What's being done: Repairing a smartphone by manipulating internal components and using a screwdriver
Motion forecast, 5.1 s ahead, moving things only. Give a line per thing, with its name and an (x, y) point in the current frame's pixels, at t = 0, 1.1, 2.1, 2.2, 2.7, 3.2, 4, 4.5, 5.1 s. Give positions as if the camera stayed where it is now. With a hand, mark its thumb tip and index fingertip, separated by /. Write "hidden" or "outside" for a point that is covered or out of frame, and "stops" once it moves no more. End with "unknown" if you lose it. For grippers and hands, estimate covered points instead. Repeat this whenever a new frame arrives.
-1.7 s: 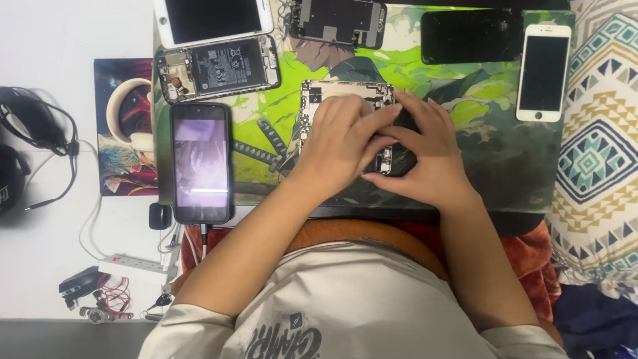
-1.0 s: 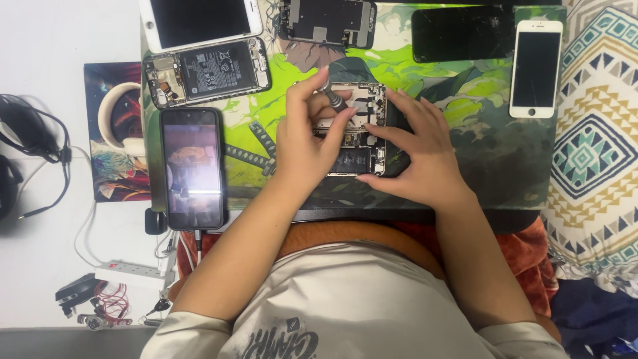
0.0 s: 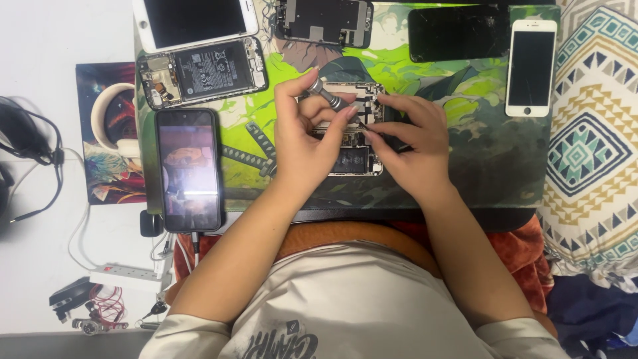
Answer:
small gray metal precision screwdriver: (332, 100) (332, 102) (336, 104) (335, 104) (291, 102) (298, 105) (342, 127) (354, 137) (364, 145)
left hand: (350, 110)/(319, 80) (350, 113)/(318, 82) (353, 116)/(323, 85) (352, 116)/(322, 84) (310, 111)/(276, 80) (315, 114)/(284, 84) (355, 142)/(336, 105) (367, 157)/(352, 118) (372, 163)/(364, 125)
right hand: (368, 129)/(370, 128) (368, 129)/(370, 131) (367, 130)/(370, 132) (368, 130)/(370, 130) (352, 184)/(360, 130) (356, 177)/(363, 130) (361, 179)/(364, 127) (375, 180)/(374, 131) (376, 179)/(375, 130)

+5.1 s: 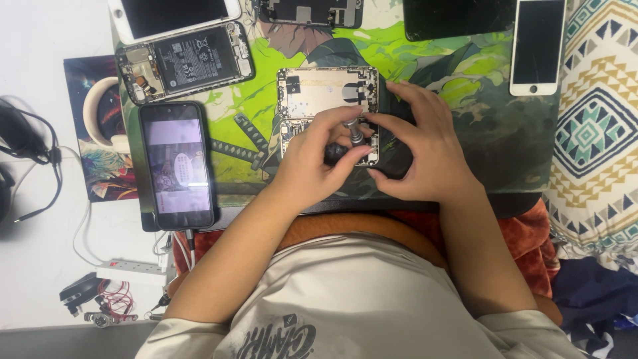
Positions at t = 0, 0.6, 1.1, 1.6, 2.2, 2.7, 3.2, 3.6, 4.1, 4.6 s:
small gray metal precision screwdriver: (356, 133) hidden hidden hidden hidden (309, 107) (296, 88) (310, 87) (302, 91) (301, 91)
left hand: (366, 151)/(355, 112) (365, 164)/(390, 150) (379, 160)/(403, 158) (369, 164)/(397, 159) (369, 163)/(385, 150) (327, 122)/(292, 89) (319, 98)/(280, 67) (329, 98)/(295, 65) (320, 102)/(278, 69) (320, 105)/(276, 70)
right hand: (371, 168)/(368, 116) (378, 163)/(368, 119) (380, 162)/(367, 119) (379, 158)/(364, 120) (370, 162)/(364, 120) (369, 165)/(366, 119) (364, 164)/(367, 118) (364, 164)/(367, 117) (354, 132)/(363, 117) (343, 118)/(350, 120)

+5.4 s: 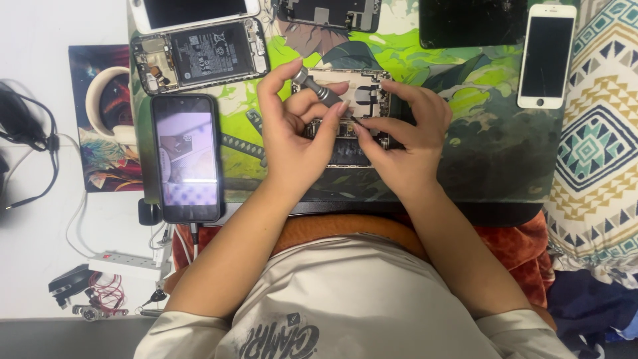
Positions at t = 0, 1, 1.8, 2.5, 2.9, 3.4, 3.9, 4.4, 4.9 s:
small gray metal precision screwdriver: (322, 93) (321, 92) (334, 98) (326, 103) (269, 111) (253, 118) (262, 120) (319, 94) (326, 97)
left hand: (340, 108)/(303, 71) (337, 105)/(300, 71) (352, 115)/(319, 73) (344, 118)/(313, 82) (287, 121)/(240, 92) (272, 125)/(229, 100) (281, 127)/(240, 100) (334, 105)/(307, 66) (342, 111)/(316, 76)
right hand: (357, 120)/(361, 124) (360, 121)/(362, 125) (370, 173)/(375, 116) (369, 169)/(377, 117) stops

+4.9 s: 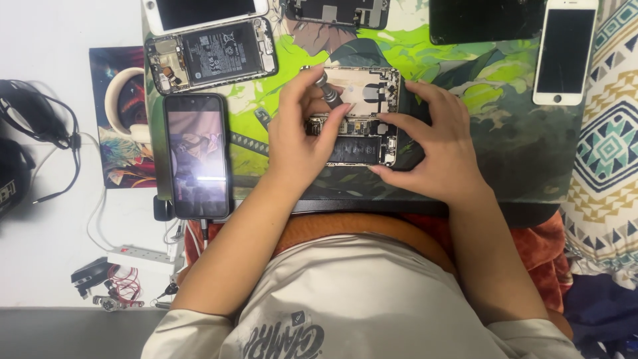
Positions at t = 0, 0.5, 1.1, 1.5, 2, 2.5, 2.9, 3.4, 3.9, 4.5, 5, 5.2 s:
small gray metal precision screwdriver: (331, 95) (333, 96) (334, 96) (334, 96) (334, 96) (335, 97) (335, 97) (336, 98) (342, 103) hidden hidden hidden
left hand: (347, 109)/(321, 74) (348, 112)/(326, 74) (347, 111)/(328, 75) (347, 110)/(328, 75) (348, 110)/(329, 75) (348, 111)/(329, 76) (347, 111)/(330, 77) (349, 112)/(330, 77) (351, 115)/(339, 87) (360, 117)/(355, 102) (353, 120)/(365, 98) (356, 116)/(368, 95)

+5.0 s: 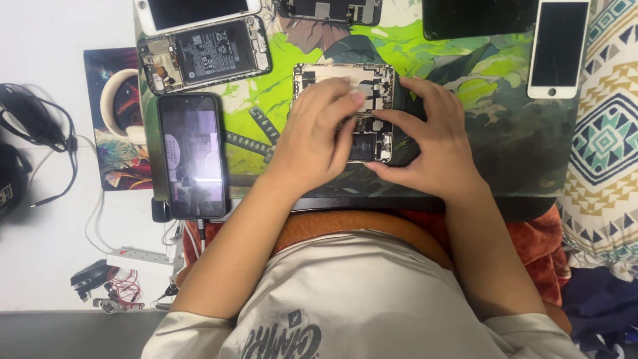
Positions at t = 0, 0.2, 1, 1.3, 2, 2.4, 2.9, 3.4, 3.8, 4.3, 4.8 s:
small gray metal precision screwdriver: hidden hidden (344, 108) hidden hidden hidden (336, 101) (319, 92) (325, 94) (321, 90) (342, 107)
left hand: (348, 117)/(358, 95) (351, 113)/(362, 92) (344, 115)/(349, 90) (348, 115)/(351, 93) (353, 117)/(353, 100) (362, 113)/(355, 94) (343, 112)/(340, 86) (338, 104)/(307, 69) (340, 107)/(313, 71) (337, 102)/(307, 65) (343, 116)/(347, 88)

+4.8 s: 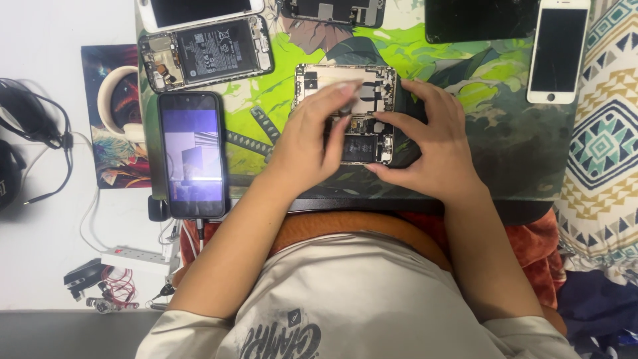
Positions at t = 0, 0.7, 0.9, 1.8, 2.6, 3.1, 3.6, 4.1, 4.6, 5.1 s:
small gray metal precision screwdriver: (345, 108) hidden hidden hidden hidden (307, 93) (323, 93) (323, 92) (321, 91) hidden
left hand: (345, 116)/(351, 89) (357, 119)/(361, 97) (356, 118)/(366, 101) (349, 122)/(374, 95) (349, 120)/(367, 98) (323, 104)/(291, 66) (338, 108)/(312, 67) (337, 106)/(313, 65) (335, 103)/(312, 62) (338, 127)/(360, 101)

